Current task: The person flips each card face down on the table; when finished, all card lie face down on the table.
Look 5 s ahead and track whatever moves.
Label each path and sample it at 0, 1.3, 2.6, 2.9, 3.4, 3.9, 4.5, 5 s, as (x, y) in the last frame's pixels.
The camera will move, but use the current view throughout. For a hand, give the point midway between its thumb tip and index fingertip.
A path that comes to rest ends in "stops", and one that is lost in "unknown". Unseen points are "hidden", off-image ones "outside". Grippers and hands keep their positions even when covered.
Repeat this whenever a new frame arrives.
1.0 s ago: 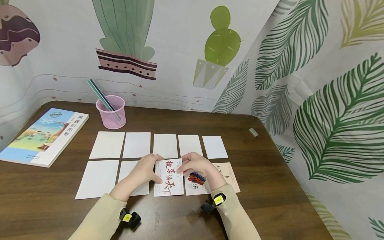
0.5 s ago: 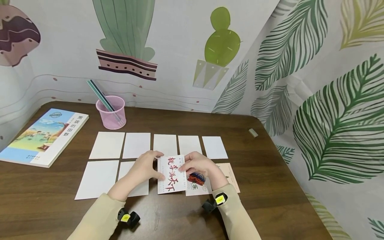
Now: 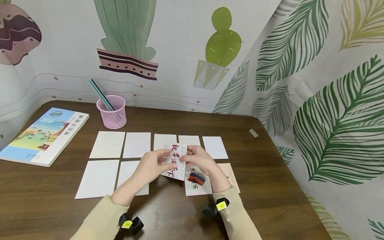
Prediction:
white card with red calligraphy on one side: (173, 161) (170, 161) (167, 175) stops
left hand: (174, 158) (160, 156) (157, 165) (156, 165) (158, 164) (177, 165) (198, 172) (196, 178)
right hand: (180, 157) (182, 149) (177, 163) (177, 164) (181, 161) (201, 160) (205, 166) (204, 167)

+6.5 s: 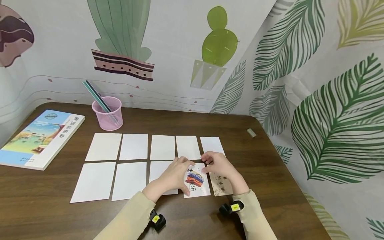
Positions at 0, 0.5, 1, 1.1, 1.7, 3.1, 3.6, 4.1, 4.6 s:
white card with red and blue drawing on one side: (196, 179) (196, 177) (196, 171) (196, 170) (195, 165) (193, 154) (202, 153) (197, 162) (195, 174)
left hand: (194, 179) (195, 175) (188, 163) (190, 163) (193, 164) (194, 149) (190, 152) (185, 155) (185, 165)
right hand: (202, 165) (201, 163) (202, 164) (202, 163) (202, 158) (193, 153) (205, 153) (199, 160) (203, 159)

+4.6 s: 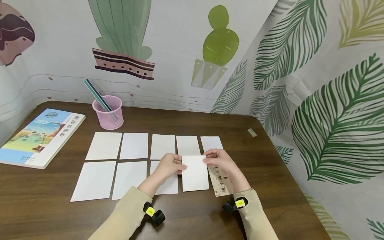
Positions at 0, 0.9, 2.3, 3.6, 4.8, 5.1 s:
left hand: (185, 165) (181, 165) (208, 168) (218, 176) stops
right hand: (204, 159) (202, 164) (224, 160) (228, 171) stops

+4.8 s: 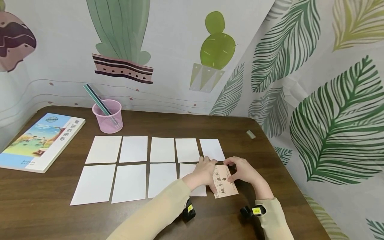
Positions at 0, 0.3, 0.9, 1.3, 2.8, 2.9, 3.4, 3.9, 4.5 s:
card with beige lettered front and white back: (224, 181) (224, 181) (222, 178) (222, 173) (223, 159) (224, 160) (229, 159) (228, 166) (224, 174)
left hand: (218, 177) (218, 178) (215, 165) (218, 169) (226, 158) (227, 159) (223, 158) (216, 159) (215, 167)
right hand: (226, 173) (225, 173) (228, 173) (228, 168) (223, 152) (223, 152) (235, 151) (232, 159) (229, 161)

